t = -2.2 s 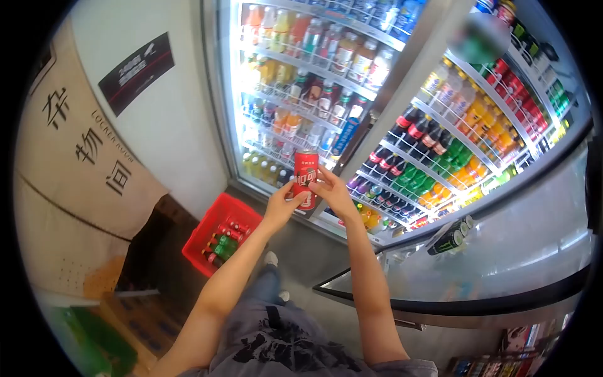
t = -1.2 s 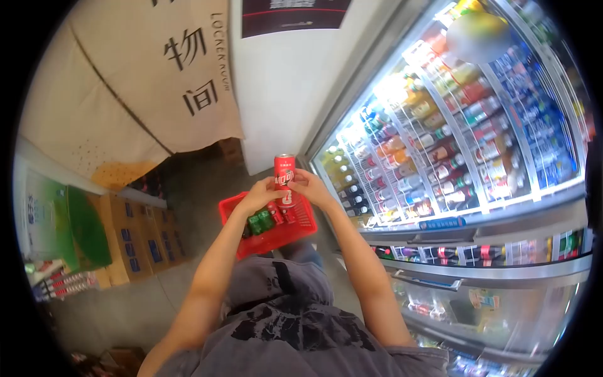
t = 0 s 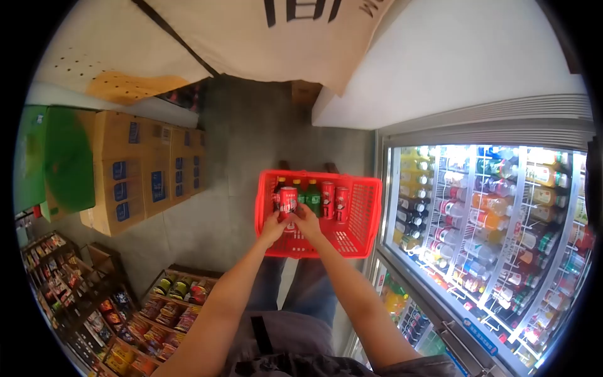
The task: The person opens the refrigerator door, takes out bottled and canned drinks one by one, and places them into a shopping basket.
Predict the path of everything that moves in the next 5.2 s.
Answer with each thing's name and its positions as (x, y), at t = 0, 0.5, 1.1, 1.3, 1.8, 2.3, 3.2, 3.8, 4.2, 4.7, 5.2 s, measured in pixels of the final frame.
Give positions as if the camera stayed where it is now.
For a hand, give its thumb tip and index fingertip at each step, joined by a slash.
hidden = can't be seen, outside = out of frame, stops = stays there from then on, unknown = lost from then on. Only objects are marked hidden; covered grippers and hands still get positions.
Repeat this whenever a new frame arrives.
glass refrigerator door: (400, 325) (400, 325) (400, 325) (400, 325) (400, 325) (400, 325) outside outside outside outside outside
left hand: (289, 218)/(286, 211) (289, 209)/(281, 197) (287, 226)/(284, 214) (289, 227)/(291, 218) (389, 256)/(393, 247) outside/(467, 372) outside outside outside outside unknown
right hand: (290, 214)/(298, 201) (290, 204)/(297, 193) (301, 221)/(306, 210) (313, 228)/(317, 217) (409, 271)/(412, 255) outside outside outside/(476, 376) outside unknown

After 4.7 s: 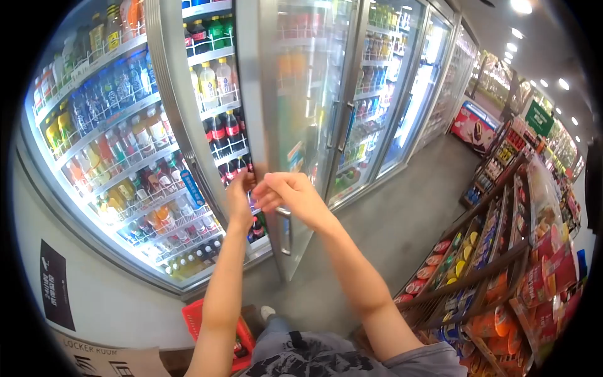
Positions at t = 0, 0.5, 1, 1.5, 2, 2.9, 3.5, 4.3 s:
red Coca-Cola can: hidden (301, 24) (301, 24) (301, 24) (301, 24) (298, 24) (305, 16) (311, 44)
glass refrigerator door: (301, 132) (424, 103) stops
left hand: (239, 172)/(250, 175) (281, 155)/(292, 153) (267, 80)/(275, 77) (274, 37)/(278, 35) (287, 18)/(290, 12) (292, 23)/(293, 23) (296, 22)/(299, 12) (313, 58)/(305, 38)
right hand: (270, 175)/(260, 193) (313, 135)/(302, 126) (310, 75)/(307, 71) (306, 42)/(306, 40) (306, 28)/(308, 25) (296, 21)/(301, 23) (300, 20)/(312, 13) (309, 39)/(318, 38)

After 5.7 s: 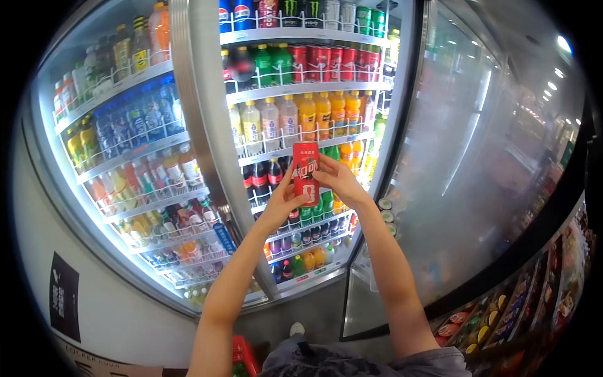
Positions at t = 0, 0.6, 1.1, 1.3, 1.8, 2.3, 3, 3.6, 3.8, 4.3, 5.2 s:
red Coca-Cola can: (305, 174) (222, 243) (177, 286) (159, 299) (153, 327) (176, 373) (226, 374) (234, 370) stops
left hand: (309, 198)/(293, 163) (229, 270)/(204, 237) (186, 303)/(164, 285) (166, 314)/(148, 299) (158, 336)/(145, 330) (182, 376)/outside (223, 374)/(224, 376) (238, 369)/(238, 374) (235, 372)/(234, 376) (224, 375)/(223, 375) (203, 291)/(203, 284)
right hand: (315, 172)/(313, 154) (227, 247)/(225, 220) (174, 286)/(169, 268) (153, 299)/(147, 283) (147, 325)/(141, 316) (170, 371)/(164, 368) (226, 374)/(222, 370) (231, 371)/(228, 367) (229, 373)/(225, 369) (218, 368)/(217, 366) (214, 274)/(211, 268)

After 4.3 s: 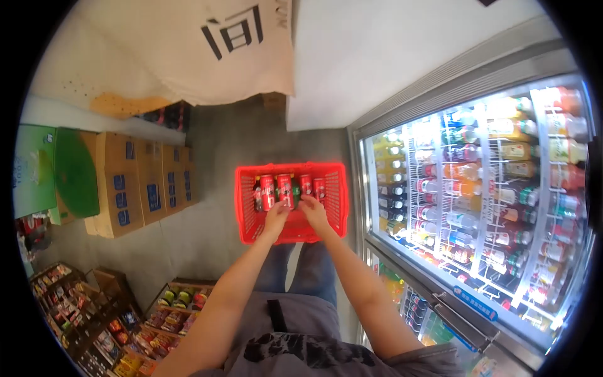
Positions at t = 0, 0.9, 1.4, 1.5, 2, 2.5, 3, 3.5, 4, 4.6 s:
glass refrigerator door: (424, 325) (424, 325) (424, 325) (424, 325) outside outside outside outside outside outside
left hand: (287, 209)/(286, 203) (451, 327)/(457, 318) (474, 373)/(479, 365) (479, 369)/(483, 362) (482, 356)/(483, 353) (484, 376)/(489, 367) outside outside unknown
right hand: (300, 204)/(302, 196) (459, 337)/(466, 325) outside/(475, 373) (473, 375)/(478, 366) (487, 358)/(478, 349) (468, 370)/(460, 362) unknown

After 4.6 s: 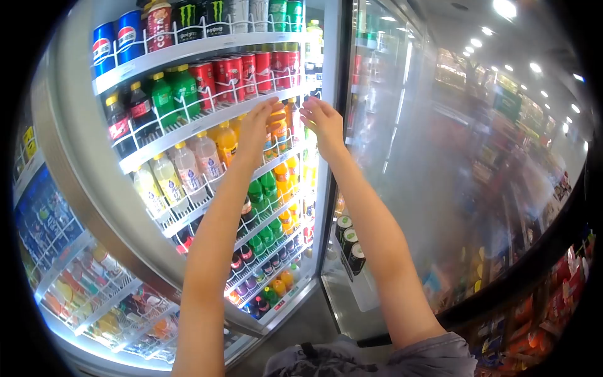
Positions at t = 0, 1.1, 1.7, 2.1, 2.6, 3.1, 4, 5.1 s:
red Coca-Cola can: (293, 69) (290, 68) (299, 56) (309, 57) (313, 106) (311, 153) (190, 364) outside
left hand: (268, 106)/(277, 101) (281, 66)/(281, 62) (289, 58)/(293, 52) (297, 59)/(296, 56) (319, 126)/(306, 108) (319, 178)/(301, 154) outside/(184, 362) outside
right hand: (311, 103)/(309, 101) (292, 62)/(295, 58) (293, 63)/(309, 51) (304, 60)/(322, 48) (320, 101)/(327, 91) (319, 155)/(325, 132) outside/(178, 339) unknown

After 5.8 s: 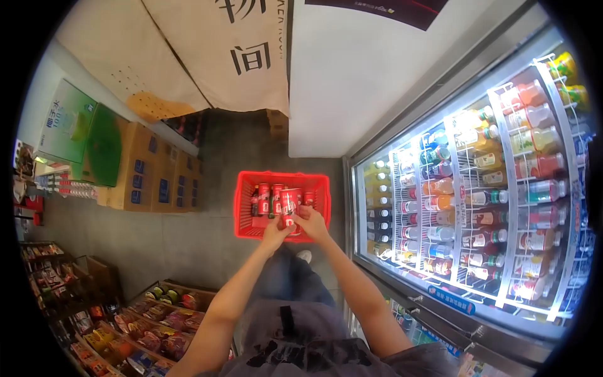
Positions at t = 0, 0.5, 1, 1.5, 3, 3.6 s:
red Coca-Cola can: (291, 211) (293, 205) (293, 201) (292, 193) hidden hidden
glass refrigerator door: (443, 351) (443, 351) (443, 351) (443, 351) (443, 351) outside
left hand: (293, 226)/(288, 215) (294, 216)/(286, 207) (295, 214)/(287, 205) (289, 209)/(287, 200) (446, 364)/(452, 358) (466, 355)/(468, 352)
right hand: (294, 216)/(300, 205) (293, 211)/(302, 204) (294, 206)/(301, 199) (298, 201)/(302, 195) (458, 371)/(463, 363) (468, 348)/(460, 340)

